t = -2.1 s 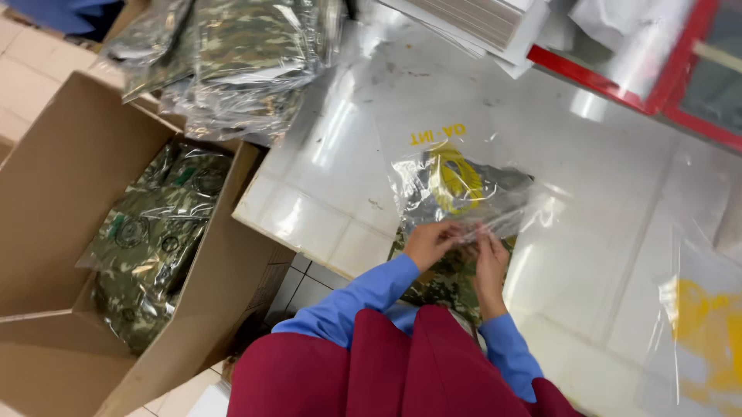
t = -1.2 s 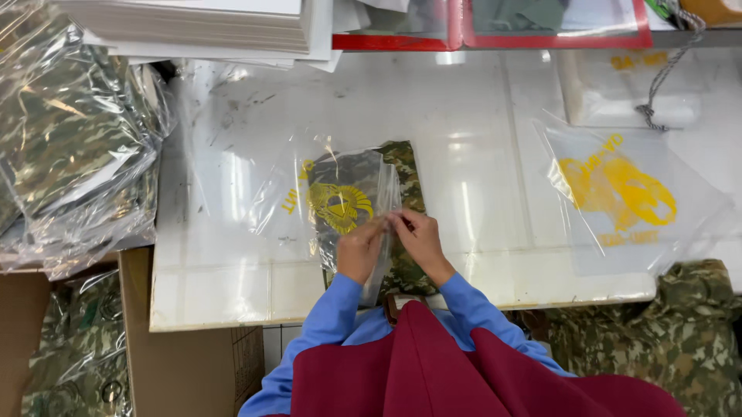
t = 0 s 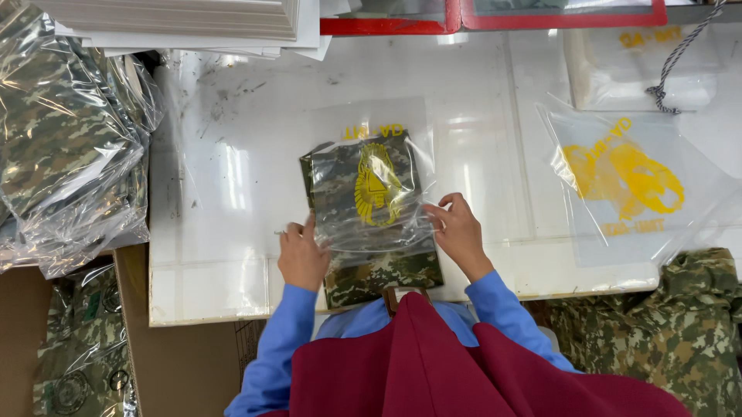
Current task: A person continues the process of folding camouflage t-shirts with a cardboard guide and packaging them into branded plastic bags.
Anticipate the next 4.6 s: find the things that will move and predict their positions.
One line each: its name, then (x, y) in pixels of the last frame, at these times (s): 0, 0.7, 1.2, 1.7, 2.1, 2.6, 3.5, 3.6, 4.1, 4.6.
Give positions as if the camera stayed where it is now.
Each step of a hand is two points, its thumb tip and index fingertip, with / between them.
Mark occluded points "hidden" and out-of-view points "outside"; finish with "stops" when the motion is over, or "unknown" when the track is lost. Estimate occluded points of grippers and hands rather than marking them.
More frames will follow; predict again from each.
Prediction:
clear plastic bag with yellow emblem: (373, 180) (345, 131) (254, 108) (243, 119) (302, 148) (361, 179) (410, 151) (411, 153) (397, 156) (408, 111)
folded camouflage t-shirt: (371, 220) (371, 220) (372, 216) (388, 185) (375, 208) (375, 208) (375, 208) (375, 208) (378, 204) (382, 195)
left hand: (328, 249)/(311, 230) (328, 210)/(318, 194) (256, 178)/(245, 181) (262, 182)/(247, 177) (328, 208)/(310, 183) (333, 263)/(321, 240) (116, 197)/(106, 185) (112, 202)/(113, 194) (348, 224)/(316, 182) (360, 176)/(349, 149)
right hand: (437, 222)/(428, 212) (414, 178)/(418, 167) (392, 167)/(401, 136) (328, 219)/(322, 224) (382, 188)/(412, 156) (430, 229)/(444, 207) (446, 223)/(452, 208) (446, 225)/(452, 211) (440, 216)/(434, 207) (473, 142)/(485, 128)

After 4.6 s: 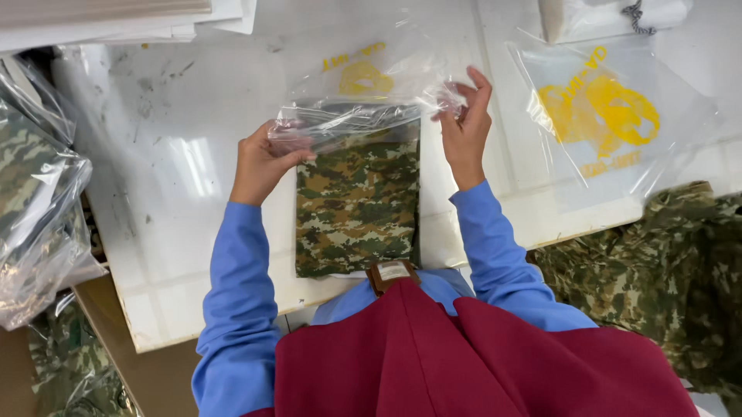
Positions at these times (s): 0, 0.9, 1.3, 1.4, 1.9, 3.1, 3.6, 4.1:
clear plastic bag with yellow emblem: (366, 83) (349, 37) (351, 35) (353, 35) (344, 37) (317, 52) (284, 63) (278, 68)
left hand: (325, 166)/(306, 138) (306, 98)/(300, 93) (315, 91)/(313, 90) (308, 83)/(308, 88) (304, 115)/(303, 128) (383, 107)/(398, 81) (395, 104)/(400, 83) (373, 114)/(375, 100)
right hand: (443, 110)/(455, 91) (420, 102)/(418, 100) (418, 102)/(417, 99) (417, 103)/(418, 99) (415, 104)/(415, 101) (406, 115)/(418, 99) (382, 117)/(414, 80) (371, 128)/(398, 83)

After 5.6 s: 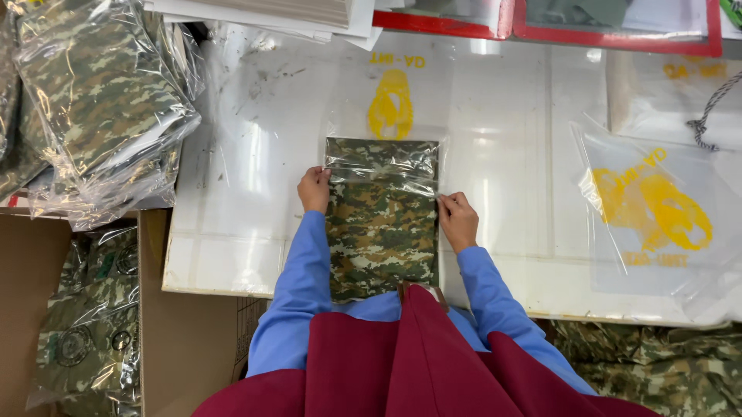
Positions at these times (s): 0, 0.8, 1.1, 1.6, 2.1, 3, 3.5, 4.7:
clear plastic bag with yellow emblem: (390, 110) (375, 160) (363, 213) (347, 206) (148, 247) (60, 141) stops
folded camouflage t-shirt: (383, 220) (383, 220) (362, 210) (346, 204) (142, 239) (56, 135) stops
left hand: (330, 169)/(325, 169) (317, 242)/(317, 243) (324, 311)/(323, 312) (351, 291)/(338, 276) (36, 317)/outside (230, 198)/(221, 182) (407, 276)/(419, 245) (439, 307)/(431, 254)
right hand: (439, 199)/(438, 199) (438, 249)/(438, 253) (447, 307)/(449, 313) (419, 259)/(416, 225) (244, 221)/(230, 183) (378, 306)/(383, 295) (441, 347)/(449, 336) (625, 355)/(629, 355)

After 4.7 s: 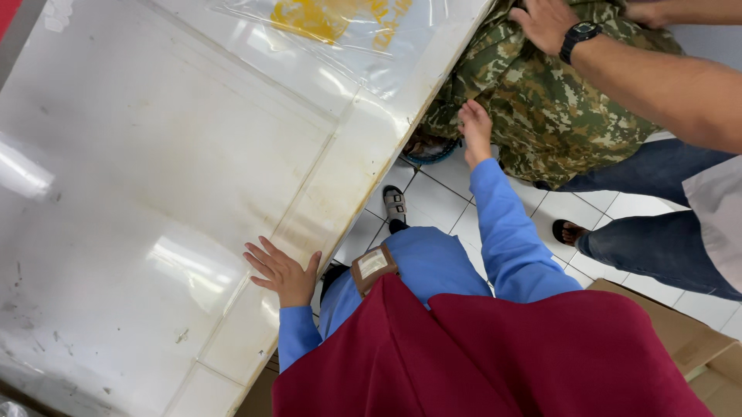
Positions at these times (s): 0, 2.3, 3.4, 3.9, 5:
camouflage t-shirt: (556, 98) (527, 84) (19, 375) (145, 252) (169, 246)
left hand: (322, 259)/(264, 244) (452, 206)/(408, 146) outside (156, 335)/(113, 339) outside
right hand: (460, 110)/(468, 101) (517, 120)/(524, 109) (274, 95)/(233, 97) (229, 217)/(211, 182) (193, 165)/(188, 119)

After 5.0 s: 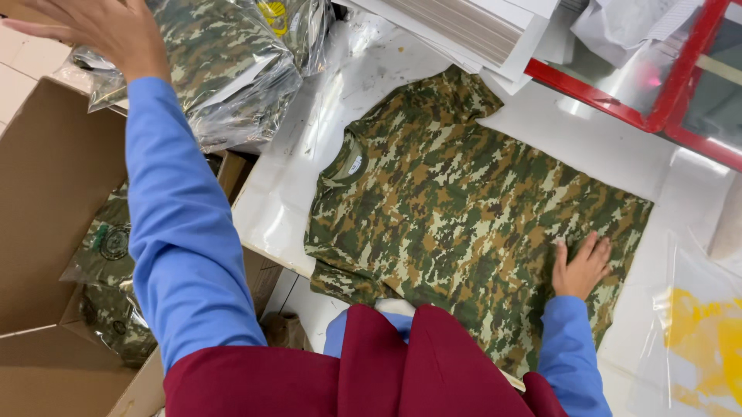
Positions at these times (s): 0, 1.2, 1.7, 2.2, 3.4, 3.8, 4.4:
camouflage t-shirt: (470, 220) (470, 220) (470, 220) (470, 220) (485, 231) (495, 230) (452, 225)
white cardboard folding sheet: hidden hidden (497, 19) (583, 84) hidden (734, 223) (653, 236)
left hand: outside (424, 164)/(405, 118) (377, 216)/(331, 188) (385, 261)/(337, 212) (291, 128)/(302, 78) (426, 128)/(406, 105) (360, 246)/(324, 220)
right hand: (564, 245)/(599, 236) (621, 34)/(610, 42) (573, 21)/(582, 11) (602, 134)/(671, 91) unknown

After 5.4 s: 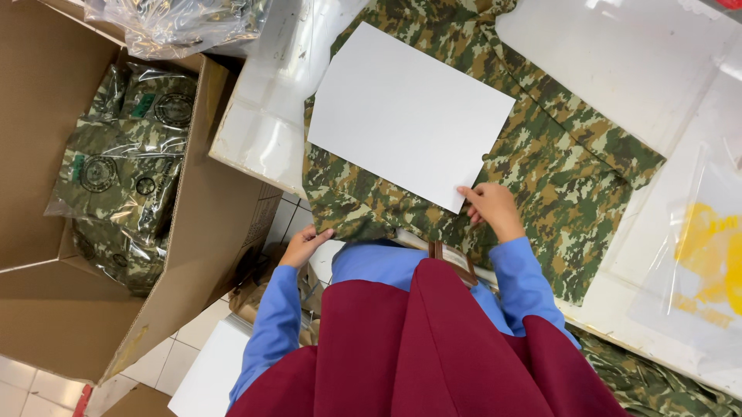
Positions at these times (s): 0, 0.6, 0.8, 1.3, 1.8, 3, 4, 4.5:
camouflage t-shirt: (493, 156) (529, 164) (521, 158) (519, 145) (531, 138) (560, 205) stops
left hand: (339, 237)/(332, 243) (373, 175)/(370, 174) (414, 108)/(406, 107) (397, 105)/(389, 103) (412, 30)/(400, 6) (389, 187)/(376, 157) (419, 155)/(413, 149) (410, 147)/(402, 145)
right hand: (462, 194)/(473, 203) (447, 185)/(452, 156) (455, 211)/(465, 184) (628, 269)/(623, 266) (611, 183)/(629, 169) (621, 261)/(639, 243) (408, 176)/(422, 134) (424, 165)/(416, 159)

